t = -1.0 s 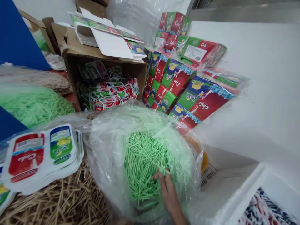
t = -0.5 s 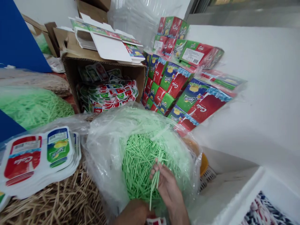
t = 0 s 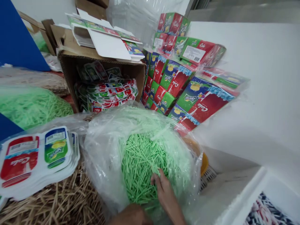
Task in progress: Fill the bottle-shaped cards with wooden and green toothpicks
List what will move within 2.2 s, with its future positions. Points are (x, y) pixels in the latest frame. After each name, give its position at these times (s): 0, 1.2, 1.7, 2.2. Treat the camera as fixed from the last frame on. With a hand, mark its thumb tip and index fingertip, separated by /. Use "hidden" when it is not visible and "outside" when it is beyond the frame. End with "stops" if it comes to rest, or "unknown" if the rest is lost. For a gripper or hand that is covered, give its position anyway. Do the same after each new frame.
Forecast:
bunch of green sticks: (156, 173) (160, 185) (168, 176) (156, 181)
twin-bottle Cola/Sprite card pouch: hidden (146, 198) (141, 199) (148, 219)
left hand: outside (146, 187)/(143, 192) (142, 184)/(142, 188) (150, 222)/outside
right hand: (154, 171)/(150, 174) (156, 192)/(154, 183) (166, 173)/(164, 170) (152, 183)/(147, 180)

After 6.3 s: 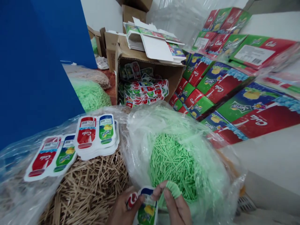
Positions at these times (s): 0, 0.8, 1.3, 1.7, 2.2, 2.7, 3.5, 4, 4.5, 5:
bunch of green sticks: (170, 191) (172, 193) (164, 182) (163, 191) (165, 190) (163, 197) (159, 182) (169, 184) (158, 180) (153, 188)
twin-bottle Cola/Sprite card pouch: (142, 206) (142, 207) (144, 210) (141, 206) (137, 199) (139, 197) (144, 200) (145, 198) (148, 211) (136, 202)
left hand: (147, 194)/(140, 205) (130, 203)/(143, 202) (134, 202)/(145, 202) (130, 208)/(143, 202) (141, 191)/(137, 199) (142, 191)/(142, 197) (133, 201)/(144, 198) (139, 194)/(143, 197) (135, 203)/(147, 202) (140, 194)/(141, 196)
right hand: (166, 189)/(159, 188) (168, 190)/(159, 190) (159, 179)/(154, 181) (163, 186)/(157, 186) (166, 185)/(162, 182) (159, 192)/(152, 191) (160, 170)/(157, 179) (165, 181)/(159, 182) (154, 168)/(151, 178) (156, 195)/(147, 181)

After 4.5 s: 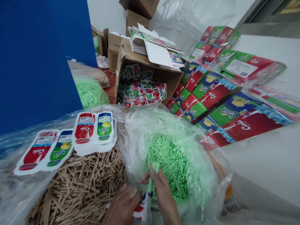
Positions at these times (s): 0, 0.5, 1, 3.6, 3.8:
bunch of green sticks: (153, 177) (148, 185) (140, 176) hidden hidden
twin-bottle Cola/Sprite card pouch: (142, 207) (131, 198) (130, 192) (78, 183) (63, 179)
left hand: (129, 200)/(141, 199) (135, 191)/(135, 192) (131, 180)/(126, 191) (55, 187)/(72, 175) (34, 182)/(58, 169)
right hand: (150, 165)/(146, 175) (151, 190)/(143, 178) (152, 184)/(150, 169) (89, 179)/(90, 168) (76, 174)/(77, 164)

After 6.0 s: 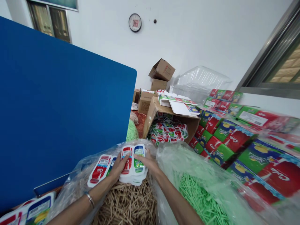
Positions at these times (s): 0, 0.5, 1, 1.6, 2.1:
twin-bottle Cola/Sprite card pouch: (133, 161) (133, 165) (124, 151) hidden hidden
stack of bottle-shaped card pouches: (133, 169) (134, 170) (125, 147) (106, 168) (103, 169)
right hand: (133, 154)/(139, 148) (133, 162)/(138, 155) (128, 156)/(142, 131) (107, 184)/(120, 150) (104, 188)/(121, 148)

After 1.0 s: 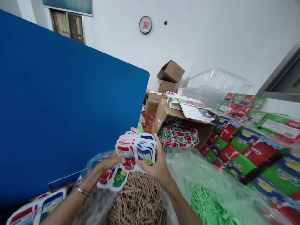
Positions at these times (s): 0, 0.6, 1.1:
stack of bottle-shaped card pouches: (136, 150) (114, 165) (111, 165)
right hand: (140, 160)/(154, 134) (117, 186)/(129, 152) (113, 190)/(130, 150)

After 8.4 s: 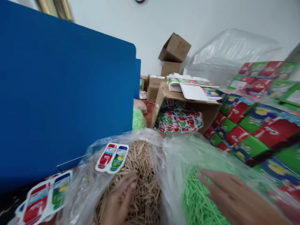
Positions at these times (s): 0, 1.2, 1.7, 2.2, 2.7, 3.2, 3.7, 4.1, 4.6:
left hand: (132, 184)/(137, 177) (102, 159)/(101, 153) (102, 160)/(101, 153) (103, 160)/(102, 153) (103, 160)/(102, 153) (103, 160)/(102, 154) (103, 160)/(102, 153) (102, 161)/(101, 153) (100, 160)/(100, 154)
right hand: (215, 202)/(205, 184) (143, 191)/(138, 178) (145, 189)/(138, 177) (146, 190)/(138, 177) (145, 189)/(138, 177) (145, 191)/(137, 178) (147, 197)/(138, 179) (145, 194)/(137, 180) (144, 196)/(136, 182)

